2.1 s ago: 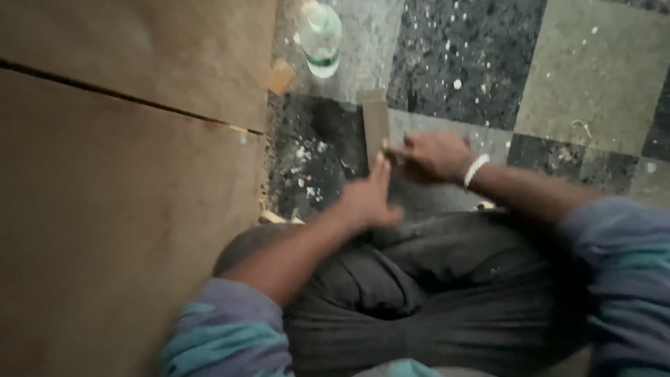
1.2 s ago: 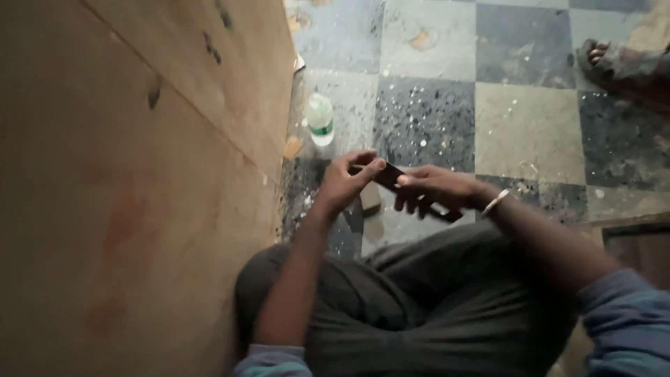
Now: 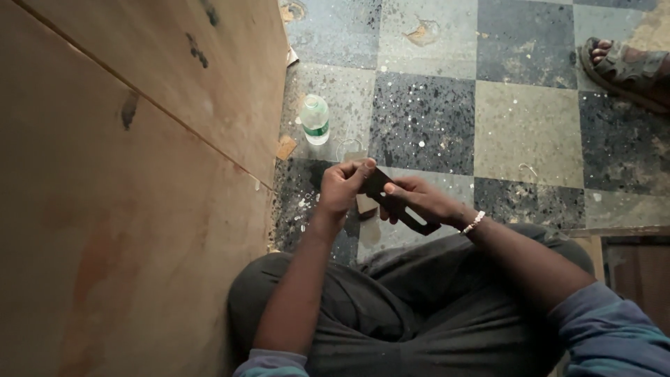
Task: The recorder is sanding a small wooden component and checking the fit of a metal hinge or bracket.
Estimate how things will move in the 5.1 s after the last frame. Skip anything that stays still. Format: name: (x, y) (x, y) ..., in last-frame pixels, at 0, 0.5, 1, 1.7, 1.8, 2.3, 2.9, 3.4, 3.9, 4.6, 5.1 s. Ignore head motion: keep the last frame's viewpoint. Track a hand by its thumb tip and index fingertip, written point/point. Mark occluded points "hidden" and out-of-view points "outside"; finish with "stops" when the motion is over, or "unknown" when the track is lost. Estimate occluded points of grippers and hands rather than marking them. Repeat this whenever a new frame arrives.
slotted metal plane blade: (399, 200) (395, 199) (394, 201) (399, 201) (399, 199) (397, 200) (396, 200) (397, 202) (395, 203) (386, 184) (388, 186)
left hand: (370, 162)/(375, 172) (358, 157)/(370, 173) (362, 158)/(370, 172) (365, 163)/(373, 170) (364, 163)/(374, 168) (369, 166)/(373, 169) (368, 163)/(372, 172) (366, 166)/(372, 171) (366, 167)/(371, 171) (361, 168)/(363, 166) (365, 170)/(360, 158)
right hand: (388, 186)/(379, 199) (385, 197)/(380, 196) (384, 206)/(377, 195) (385, 202)/(377, 193) (386, 199)/(379, 192) (384, 204)/(372, 186) (385, 205)/(374, 192) (384, 205)/(376, 194) (383, 205)/(375, 197) (387, 192)/(383, 179) (393, 192)/(387, 175)

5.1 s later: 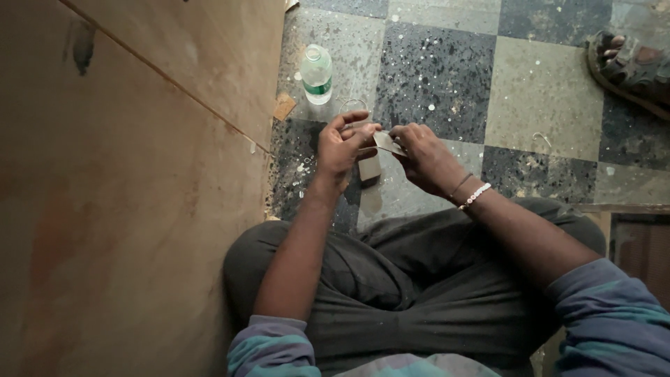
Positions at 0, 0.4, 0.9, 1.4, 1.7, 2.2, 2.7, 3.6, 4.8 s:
left hand: (370, 128)/(365, 114) (374, 128)/(368, 116) (377, 130)/(371, 115) (367, 123)/(370, 115) (381, 131)/(377, 121) (374, 135)/(376, 134) (366, 131)/(370, 139) (365, 129)/(362, 127) (364, 128)/(363, 133)
right hand: (399, 154)/(394, 134) (396, 156)/(395, 133) (393, 155)/(395, 134) (392, 156)/(392, 136) (392, 156)/(394, 135) (399, 152)/(398, 133) (391, 166)/(395, 128) stops

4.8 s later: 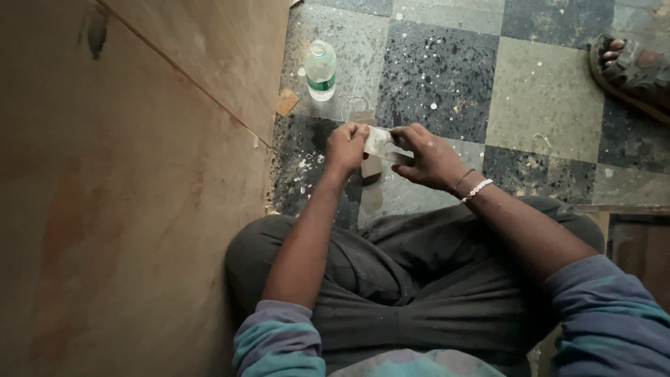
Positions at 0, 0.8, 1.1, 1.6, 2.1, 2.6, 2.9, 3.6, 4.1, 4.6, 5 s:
left hand: (368, 125)/(366, 131) (368, 116)/(374, 128) (372, 113)/(378, 127) (377, 116)/(380, 127) (378, 115)/(379, 118) (371, 114)/(377, 120) (376, 117)/(377, 122) (374, 116)/(379, 121) (375, 116)/(378, 126) (365, 112)/(367, 125) (375, 114)/(370, 118)
right hand: (394, 167)/(393, 133) (391, 168)/(392, 131) (391, 169)/(391, 132) (389, 169)/(389, 134) (389, 170)/(389, 135) (393, 160)/(386, 136) (396, 147)/(389, 149) (399, 147)/(390, 147) (394, 152)/(388, 155) stops

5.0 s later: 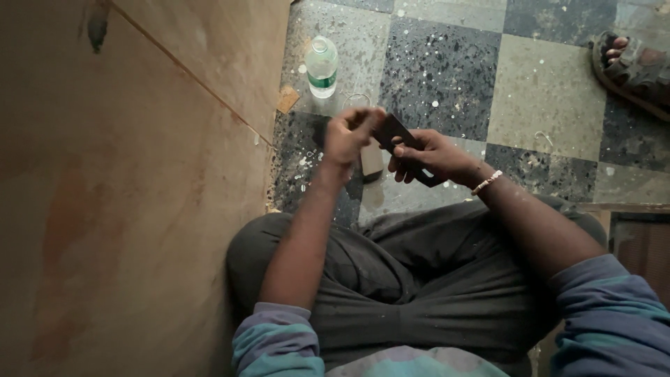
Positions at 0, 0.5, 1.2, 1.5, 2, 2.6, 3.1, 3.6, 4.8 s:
slotted metal plane blade: (407, 148) (404, 143) (400, 141) (397, 142) (394, 142) (386, 160) (382, 143) (381, 147) (382, 159)
left hand: (377, 112)/(372, 115) (374, 114)/(380, 118) (368, 113)/(371, 109) (372, 117)/(375, 120) (364, 127)/(366, 124) (380, 191)/(365, 151) (385, 185)/(366, 144) (381, 186)/(362, 140) (379, 185)/(362, 141)
right hand: (398, 149)/(392, 152) (397, 148)/(392, 152) (393, 154)/(388, 132) (391, 161)/(391, 129) (395, 159)/(384, 120) (385, 171)/(373, 148) (385, 155)/(371, 134) stops

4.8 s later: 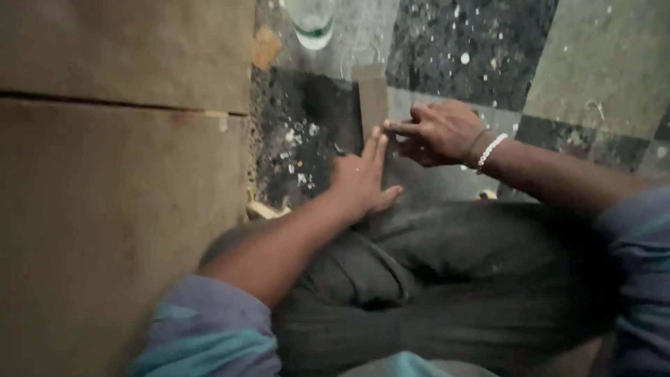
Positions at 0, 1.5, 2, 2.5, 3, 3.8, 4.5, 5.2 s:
slotted metal plane blade: (403, 140) (395, 109) (402, 129) (398, 130) (393, 108) (402, 133) (397, 111) (404, 118)
left hand: (396, 173)/(377, 111) (391, 180)/(372, 119) (386, 184)/(377, 119) (386, 186)/(371, 117) (379, 174)/(371, 112) (379, 189)/(373, 125) (389, 173)/(373, 108) (388, 180)/(384, 120)
right hand: (405, 133)/(387, 112) (397, 135)/(384, 109) (408, 140)/(388, 113) (400, 140)/(397, 113) (392, 128)/(383, 101) (399, 140)/(384, 113) (401, 123)/(387, 100) (409, 115)/(405, 105)

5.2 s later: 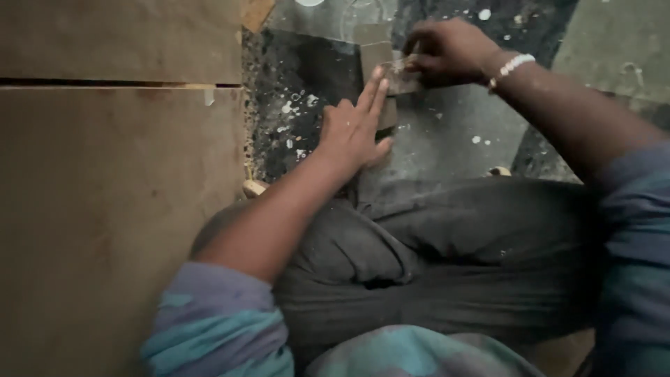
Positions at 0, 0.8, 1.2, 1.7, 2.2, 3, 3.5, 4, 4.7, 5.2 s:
slotted metal plane blade: (406, 73) (410, 105) (408, 110) (406, 67) (395, 59) (392, 55) (400, 110) (462, 50) (433, 60) (394, 45)
rectangular sharpening stone: (378, 86) (378, 86) (378, 86) (378, 86) (378, 86) (378, 86) (395, 129) (391, 158) (371, 71) (369, 84)
left hand: (385, 144)/(383, 75) (384, 168)/(379, 98) (381, 171)/(379, 92) (378, 154)/(374, 79) (366, 141)/(365, 58) (361, 135)/(371, 55) (368, 175)/(374, 101) (371, 145)/(386, 112) (356, 90)/(367, 55) (352, 133)/(361, 64)
right hand: (412, 70)/(409, 57) (431, 103)/(390, 88) (424, 100)/(392, 89) (421, 95)/(387, 80) (416, 75)/(379, 65) (409, 77)/(382, 64) (417, 111)/(387, 100) (451, 68)/(448, 45) (432, 88)/(421, 38) (408, 70)/(376, 56)

